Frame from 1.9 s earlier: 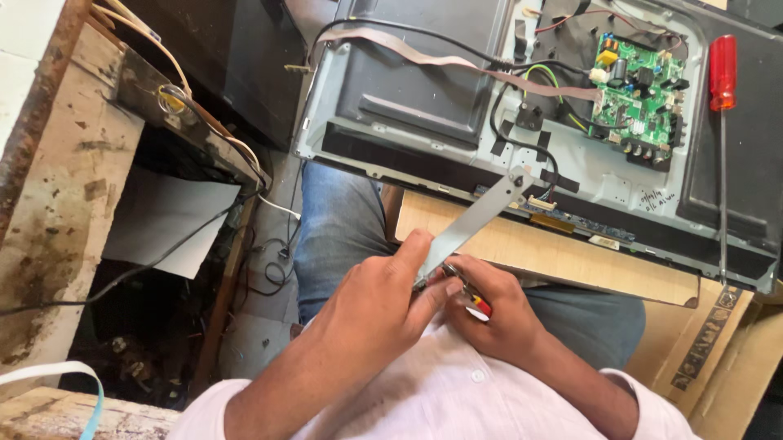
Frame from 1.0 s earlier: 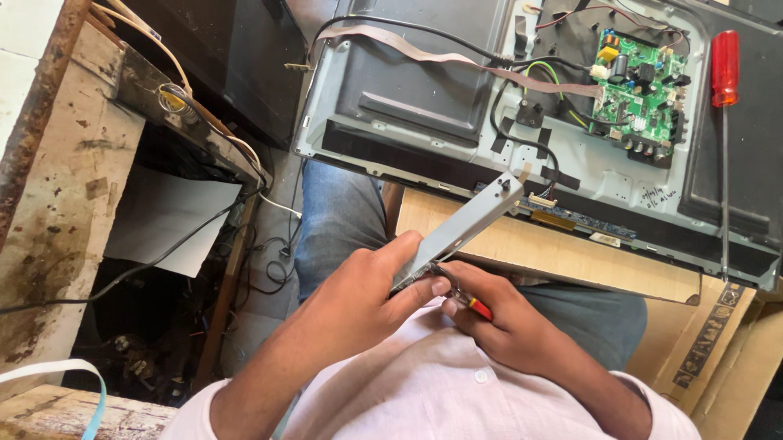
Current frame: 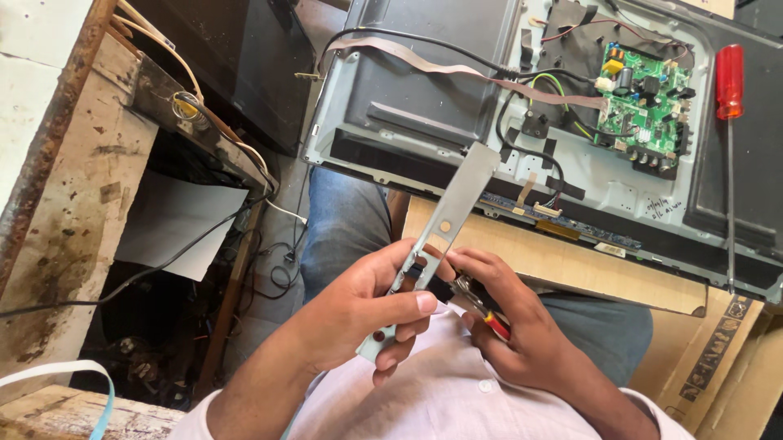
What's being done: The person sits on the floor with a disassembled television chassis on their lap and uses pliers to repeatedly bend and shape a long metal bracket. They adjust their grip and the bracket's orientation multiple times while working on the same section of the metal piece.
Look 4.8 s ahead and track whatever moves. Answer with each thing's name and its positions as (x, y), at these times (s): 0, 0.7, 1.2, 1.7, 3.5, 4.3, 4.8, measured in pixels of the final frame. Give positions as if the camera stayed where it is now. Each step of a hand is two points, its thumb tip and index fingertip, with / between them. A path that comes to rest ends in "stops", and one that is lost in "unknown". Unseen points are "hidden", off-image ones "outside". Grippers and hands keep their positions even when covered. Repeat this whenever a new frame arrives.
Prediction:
long grey metal bracket: (428, 248) (500, 251) outside (168, 384) outside (354, 135) (433, 165)
red and yellow wire cutters: (482, 308) hidden hidden hidden (541, 30) stops
blue-handled pliers: hidden (193, 414) (193, 414) (193, 414) hidden (462, 258) (491, 261)
left hand: (432, 299)/(447, 278) (468, 307)/(468, 283) (68, 240)/(33, 268) (162, 391)/(161, 379) outside (307, 159)/(399, 126) (407, 209)/(457, 162)
right hand: (472, 320)/(454, 258) (605, 118)/(590, 58) (600, 100)/(596, 57) (539, 136)/(538, 106) (371, 349)/(334, 270) (486, 310)/(466, 259) (519, 301)/(507, 237)

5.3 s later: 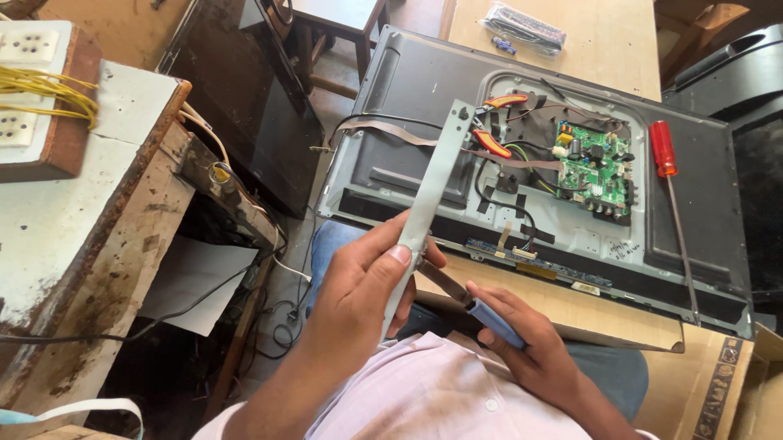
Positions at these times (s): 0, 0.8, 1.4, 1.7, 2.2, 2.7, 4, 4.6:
long grey metal bracket: (423, 214) (453, 231) (471, 241) (473, 248) (445, 272) (443, 276) (425, 314) (452, 281)
blue-handled pliers: (475, 307) (483, 314) (481, 327) (484, 334) (475, 354) (475, 350) (475, 372) (487, 347)
left hand: (402, 250)/(439, 251) (432, 264)/(464, 243) (449, 300)/(473, 249) (455, 308)/(478, 249) (470, 266)/(466, 293) (473, 254)/(468, 280) (417, 251)/(473, 272) (433, 339)/(435, 329)
right hand: (479, 337)/(471, 287) (486, 330)/(485, 290) (470, 346)/(483, 340) (473, 353)/(484, 347) (486, 369)/(477, 340) (490, 368)/(479, 341) (495, 378)/(500, 352) (491, 367)/(486, 333)

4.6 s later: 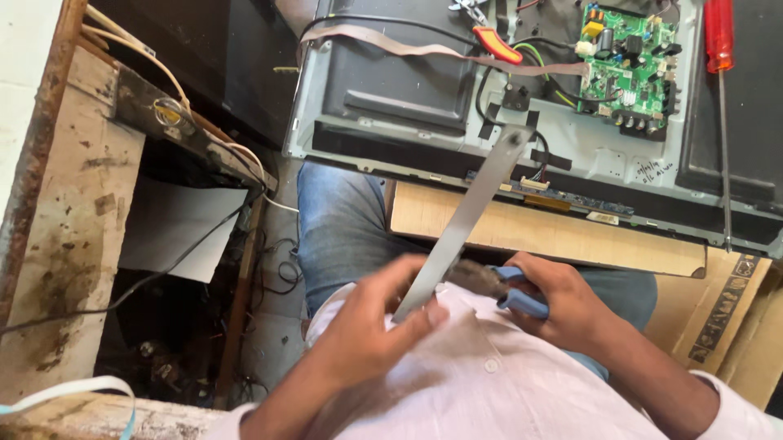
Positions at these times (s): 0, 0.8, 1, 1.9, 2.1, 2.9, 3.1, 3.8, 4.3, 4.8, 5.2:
long grey metal bracket: (455, 235) (425, 238) (412, 227) (420, 198) (428, 199) (421, 200) (426, 199) (439, 212) (457, 215) (451, 197) (444, 203)
blue-handled pliers: (499, 287) (475, 288) (466, 284) (470, 268) (473, 269) (489, 268) (486, 270) (490, 279) (485, 286) (480, 273) (475, 274)
left hand: (433, 305)/(436, 289) (450, 316)/(455, 260) (419, 290)/(430, 260) (437, 271)/(445, 243) (427, 266)/(434, 237) (461, 272)/(468, 224) (463, 274)/(472, 236) (468, 282)/(473, 267) (444, 280)/(468, 265) (415, 242)/(411, 223) (410, 237)/(409, 225)
right hand: (502, 315)/(498, 279) (497, 308)/(482, 278) (487, 306)/(481, 284) (487, 294)/(474, 245) (487, 292)/(477, 245) (499, 290)/(482, 233) (503, 291)/(484, 233) (492, 300)/(478, 251) (473, 308)/(480, 295) (481, 302)/(483, 292) (486, 304)/(484, 294)

